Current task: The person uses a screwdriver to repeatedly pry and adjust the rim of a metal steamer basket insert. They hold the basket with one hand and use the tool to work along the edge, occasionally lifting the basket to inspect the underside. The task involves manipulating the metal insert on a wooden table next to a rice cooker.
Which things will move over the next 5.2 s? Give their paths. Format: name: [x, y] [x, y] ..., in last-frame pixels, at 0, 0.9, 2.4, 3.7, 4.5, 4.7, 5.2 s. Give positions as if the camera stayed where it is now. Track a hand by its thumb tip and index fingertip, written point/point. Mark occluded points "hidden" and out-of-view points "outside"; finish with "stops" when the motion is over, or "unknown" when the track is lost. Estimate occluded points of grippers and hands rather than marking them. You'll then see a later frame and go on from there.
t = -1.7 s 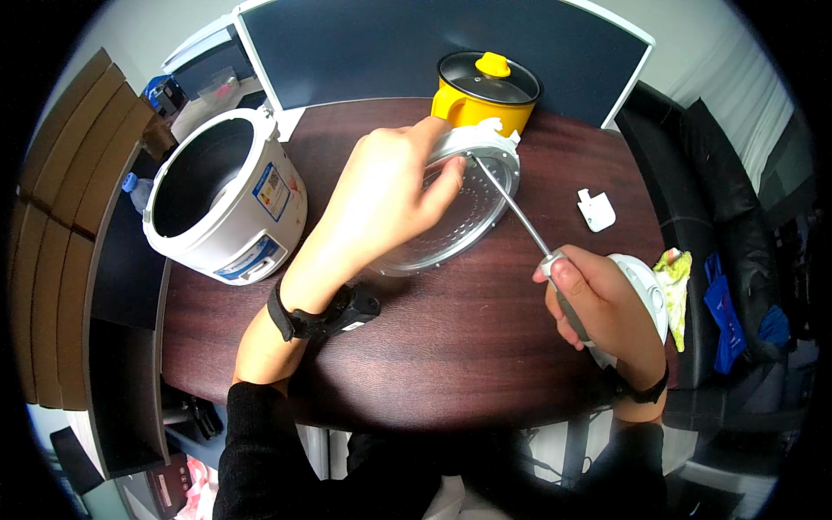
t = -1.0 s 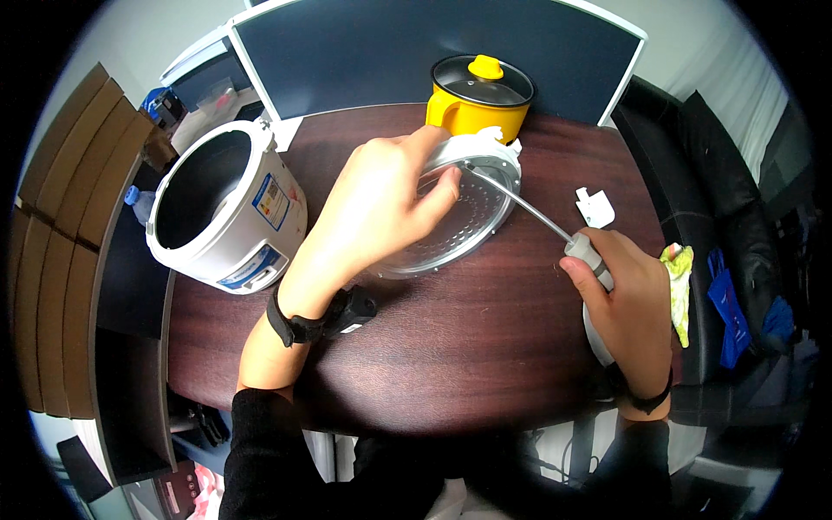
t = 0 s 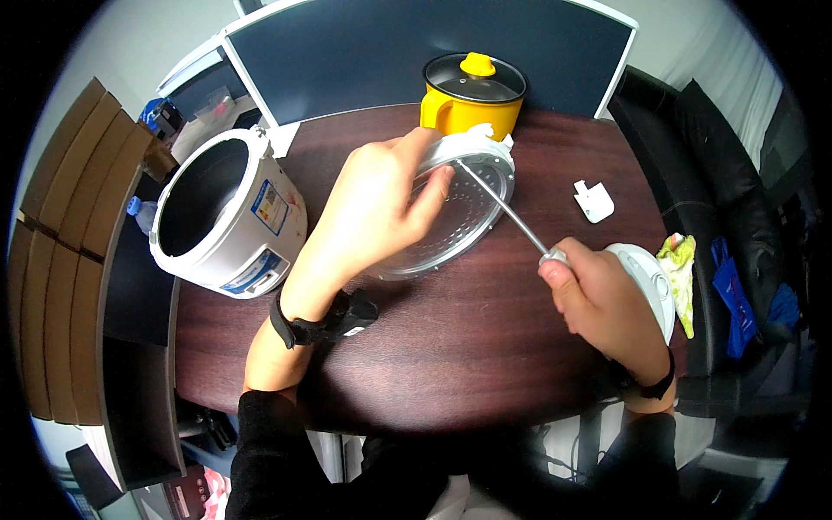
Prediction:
round perforated metal inner lid with white rim: [452, 214] [447, 214] [436, 221] [438, 230] [440, 220] stops
screwdriver with gray handle: [542, 250] [543, 240] [553, 256] [544, 248] [551, 234] [546, 238] [535, 246]
right hand: [540, 268]/[554, 273] [542, 254]/[554, 265] [552, 278]/[572, 281] [542, 267]/[558, 273] [562, 255]/[578, 247] [560, 260]/[571, 265] [552, 245]/[534, 278]

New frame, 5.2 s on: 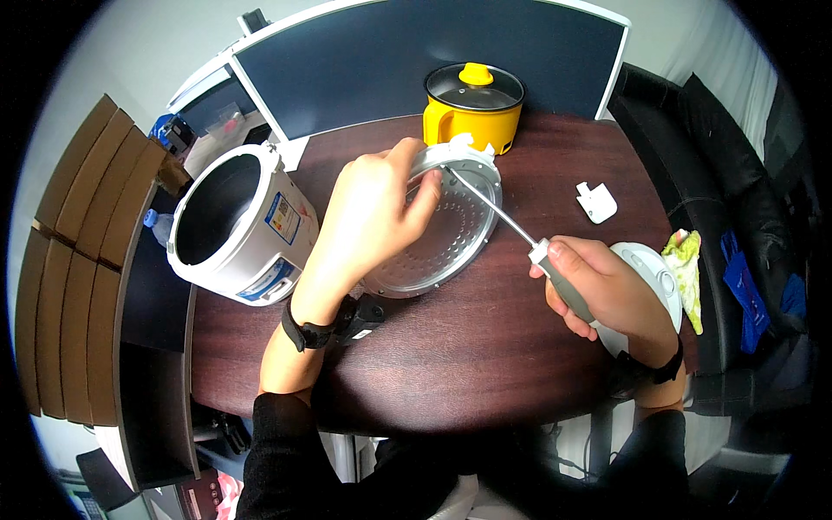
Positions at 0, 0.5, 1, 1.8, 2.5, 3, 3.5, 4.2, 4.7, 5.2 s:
round perforated metal inner lid with white rim: [439, 226] [443, 227] [448, 235] [452, 236] [447, 240] [451, 240] [449, 242] stops
screwdriver with gray handle: [534, 246] [551, 230] [561, 234] [569, 232] [537, 255] [572, 238] [538, 256] [558, 249] [524, 271] [546, 247]
left hand: [435, 175]/[420, 153] [443, 175]/[425, 155] [448, 180]/[428, 168] [453, 183]/[436, 163] [451, 181]/[432, 167] [455, 186]/[437, 171] [453, 186]/[431, 176] [453, 187]/[435, 169] [455, 186]/[433, 171] [451, 180]/[433, 164]
right hand: [550, 244]/[535, 277] [563, 259]/[575, 234] [568, 261]/[577, 251] [580, 263]/[592, 241] [557, 268]/[536, 295] [578, 264]/[595, 246] [549, 273]/[536, 293] [561, 277]/[578, 270] [540, 278]/[517, 312] [550, 270]/[557, 271]

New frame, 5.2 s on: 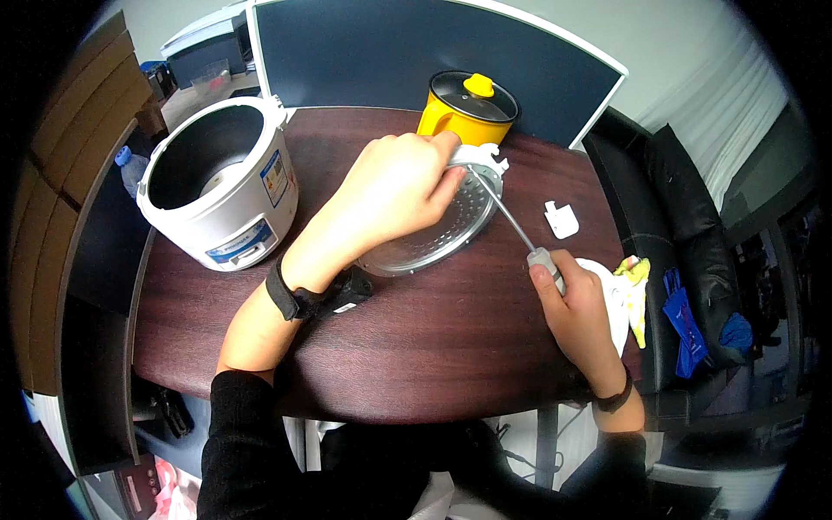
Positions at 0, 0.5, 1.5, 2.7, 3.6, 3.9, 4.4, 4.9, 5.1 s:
round perforated metal inner lid with white rim: [442, 224] [441, 226] [445, 222] [448, 206] [445, 209] [446, 213] stops
screwdriver with gray handle: [530, 247] [514, 256] [505, 261] [543, 221] [519, 238] [517, 243] [506, 256] [519, 250] [518, 258]
right hand: [533, 266]/[535, 270] [525, 265]/[512, 296] [517, 266]/[493, 300] [546, 232]/[529, 251] [517, 258]/[529, 255] [514, 263]/[528, 265] [501, 273]/[504, 287] [514, 267]/[528, 278] [512, 277]/[525, 291]

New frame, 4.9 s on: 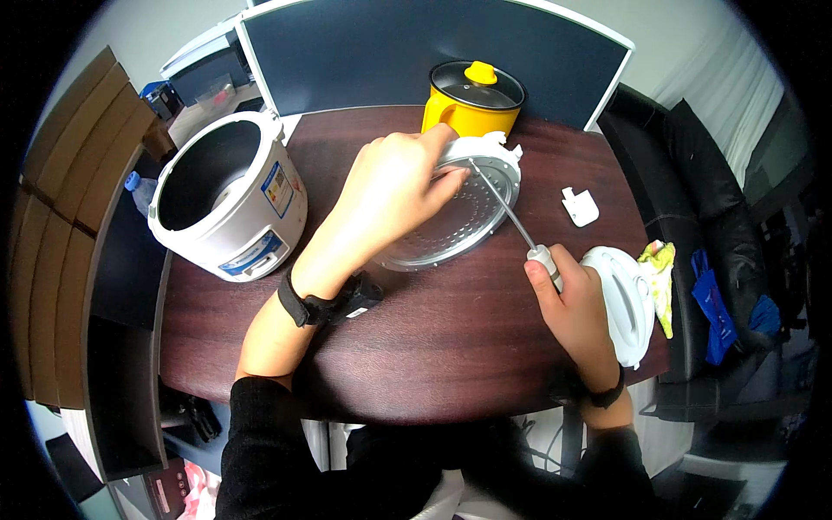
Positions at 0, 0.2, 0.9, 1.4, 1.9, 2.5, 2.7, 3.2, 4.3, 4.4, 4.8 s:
round perforated metal inner lid with white rim: [455, 211] [453, 213] [452, 213] [468, 182] [470, 149] [451, 190] [456, 190] [494, 220] [507, 219] [507, 222] [514, 224]
screwdriver with gray handle: [530, 243] [530, 251] [516, 256] [509, 266] [505, 262] [531, 235] [584, 209] [597, 202] [581, 212] [573, 214] [570, 221]
left hand: [460, 172]/[442, 149] [467, 176]/[445, 152] [467, 170]/[443, 153] [471, 158]/[444, 134] [468, 159]/[446, 139] [454, 149]/[431, 129] [460, 144]/[433, 134] [481, 183]/[463, 167] [494, 226]/[464, 199] [498, 234]/[472, 205] [501, 235]/[472, 211]
right hand: [526, 261]/[543, 272] [524, 273]/[539, 285] [518, 267]/[512, 302] [529, 265]/[497, 317] [527, 259]/[499, 313] [548, 235]/[518, 278] [582, 217]/[560, 240] [567, 218]/[565, 215] [536, 238]/[567, 226] stops

